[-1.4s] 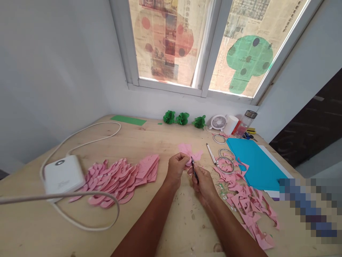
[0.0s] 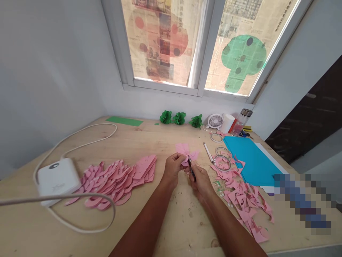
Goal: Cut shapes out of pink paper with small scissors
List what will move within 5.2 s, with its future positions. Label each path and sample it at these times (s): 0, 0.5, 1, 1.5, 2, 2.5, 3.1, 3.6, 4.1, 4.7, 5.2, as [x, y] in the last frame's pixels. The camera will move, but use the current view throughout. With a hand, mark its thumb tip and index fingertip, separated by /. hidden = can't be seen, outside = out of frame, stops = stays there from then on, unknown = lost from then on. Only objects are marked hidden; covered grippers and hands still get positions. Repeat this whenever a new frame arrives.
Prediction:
small dark scissors: [192, 170] [197, 166] [202, 160] [207, 156] [204, 158] [203, 159] [194, 162] [193, 162] [193, 164] [189, 166] [192, 166]
left hand: [188, 157]/[184, 162] [190, 160]/[185, 157] [196, 163]/[193, 159] [190, 158]/[189, 163] [189, 158]/[184, 161] [184, 158]/[181, 157] [183, 156]/[183, 156] [179, 153]/[179, 153] [182, 154]/[182, 153] stops
right hand: [192, 162]/[187, 171] [199, 159]/[193, 168] [196, 162]/[196, 166] [200, 161]/[202, 164] [198, 162]/[200, 164] [199, 161]/[197, 164] [191, 164]/[190, 169] [190, 164]/[189, 169] [188, 165]/[188, 169] [186, 167]/[186, 172] [186, 166]/[186, 172]

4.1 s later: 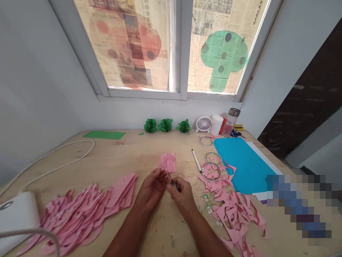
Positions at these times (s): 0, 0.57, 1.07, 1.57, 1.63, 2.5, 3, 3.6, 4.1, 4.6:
small dark scissors: [174, 183] [170, 184] [174, 184] [170, 183] [169, 183] [167, 179] [164, 178] [163, 177] [162, 178] [163, 180]
pink paper piece with traced outlines: [168, 164] [167, 161] [164, 162] [156, 165] [156, 164] [159, 164] [160, 166] [157, 166] stops
left hand: [161, 171]/[161, 171] [162, 170]/[159, 168] [160, 171]/[158, 171] [153, 172]/[151, 171] [152, 172]/[150, 171] [154, 172]/[151, 172] [155, 171]/[153, 172] [151, 171]/[150, 171] [153, 172]/[153, 172] [154, 171]/[155, 173]
right hand: [167, 185]/[168, 190] [165, 188]/[166, 193] [166, 186]/[167, 192] [164, 186]/[165, 192] [163, 185]/[165, 192] [161, 180]/[160, 185] [159, 183]/[159, 186] [162, 179]/[161, 187] [161, 179]/[160, 186] [163, 177]/[160, 186]

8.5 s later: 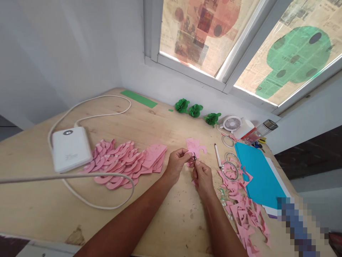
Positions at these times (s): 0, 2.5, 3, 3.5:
small dark scissors: [195, 163] hidden [194, 161] [212, 161]

